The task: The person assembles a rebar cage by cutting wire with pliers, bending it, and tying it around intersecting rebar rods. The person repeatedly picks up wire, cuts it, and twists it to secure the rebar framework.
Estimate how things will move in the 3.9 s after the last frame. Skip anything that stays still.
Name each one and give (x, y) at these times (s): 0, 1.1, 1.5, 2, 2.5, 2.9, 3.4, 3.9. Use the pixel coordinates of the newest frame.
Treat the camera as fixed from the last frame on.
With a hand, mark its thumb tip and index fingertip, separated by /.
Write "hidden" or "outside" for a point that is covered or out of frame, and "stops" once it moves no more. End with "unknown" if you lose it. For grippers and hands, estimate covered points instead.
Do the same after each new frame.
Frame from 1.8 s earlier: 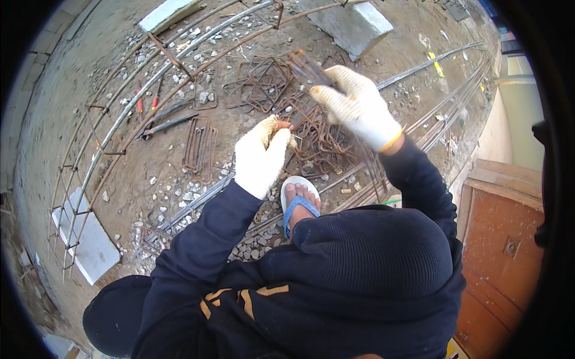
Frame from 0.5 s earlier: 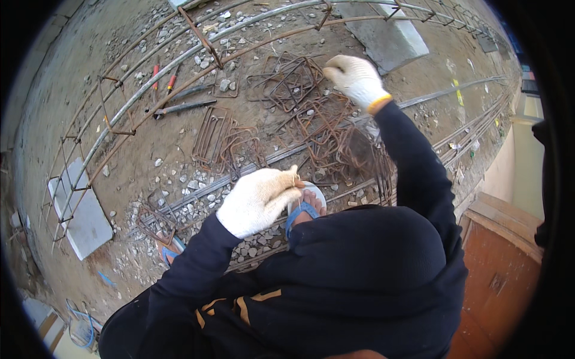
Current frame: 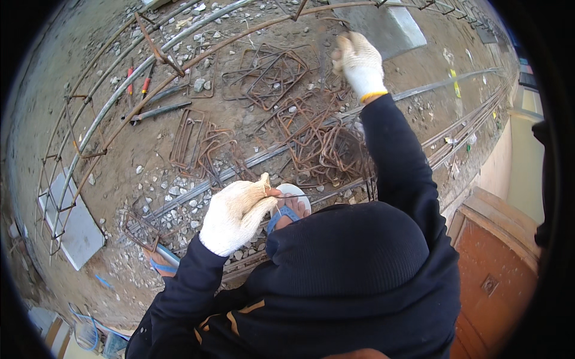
thin dark tie wire: (287, 196) (277, 151) (271, 161) (263, 177) (254, 152) (247, 132) (299, 164) (245, 177)
single rusty rebar stirrup: (338, 38) (318, 49) (241, 113) (255, 137) (255, 122) (234, 109) (224, 163) (217, 157)
left hand: (271, 204)/(272, 189) (272, 150)/(269, 130) (264, 154)/(269, 138) (248, 159)/(259, 143) (249, 148)/(235, 141) (233, 129)/(243, 128) (197, 136)/(209, 147) (255, 196)/(257, 171)
right hand: (337, 45)/(338, 43) (323, 62)/(325, 57) (280, 156)/(263, 138) (285, 146)/(267, 133) (277, 148)/(254, 128) (265, 141)/(257, 119) (271, 186)/(257, 171) (294, 117)/(275, 104)

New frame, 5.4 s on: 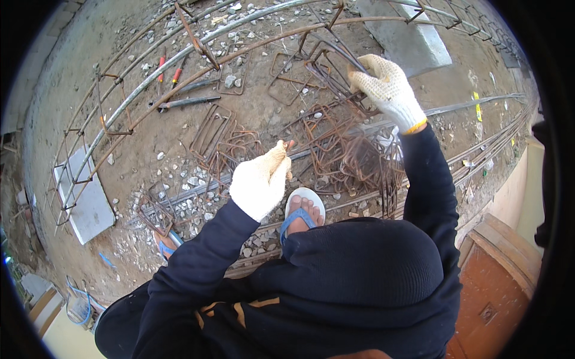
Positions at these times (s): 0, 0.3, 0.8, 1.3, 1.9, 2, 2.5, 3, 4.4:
thin dark tie wire: (287, 151) (292, 148) hidden hidden (219, 166) (214, 179) (196, 236) (175, 181) (259, 140)
bunch of rusty rectangular stirrups: (334, 70) (316, 87) (248, 146) (243, 166) stops
few rusty rectangular stirrups: (289, 81) (289, 81) (289, 81) (289, 81) (289, 81) (289, 81) (290, 69) (305, 23) (295, 58)
left hand: (283, 159)/(285, 140) (288, 158)/(292, 141) (270, 157)/(275, 159) (235, 183)/(231, 162) (225, 193)/(236, 186) (214, 201)/(222, 192) (225, 221)/(230, 206) (217, 203)/(221, 188) (250, 172)/(252, 155)
right hand: (351, 73)/(354, 71) (331, 108)/(334, 89) (277, 171)/(268, 143) (265, 182)/(246, 168) (310, 86)/(299, 86) (281, 77)/(269, 71) (291, 60)/(282, 60) (317, 30)/(318, 29) (309, 67)/(313, 61)

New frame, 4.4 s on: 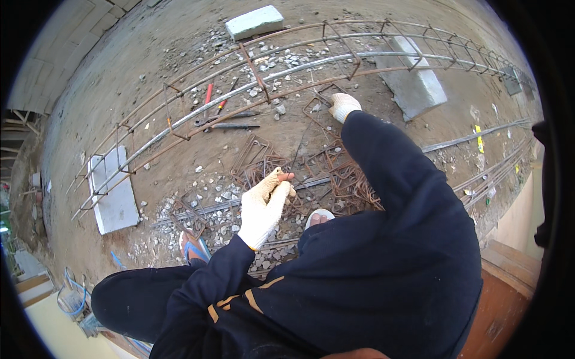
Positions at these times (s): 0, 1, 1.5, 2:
thin dark tie wire: (293, 162) (314, 169) hidden hidden
few rusty rectangular stirrups: (322, 101) (330, 115) (285, 159) (282, 196)
left hand: (284, 185)/(286, 173) (310, 178)/(315, 175) (289, 167)/(295, 158) (272, 165)/(269, 153)
right hand: (332, 109)/(335, 104) (346, 116)/(339, 109) (325, 145)/(295, 134) (289, 170)/(264, 151)

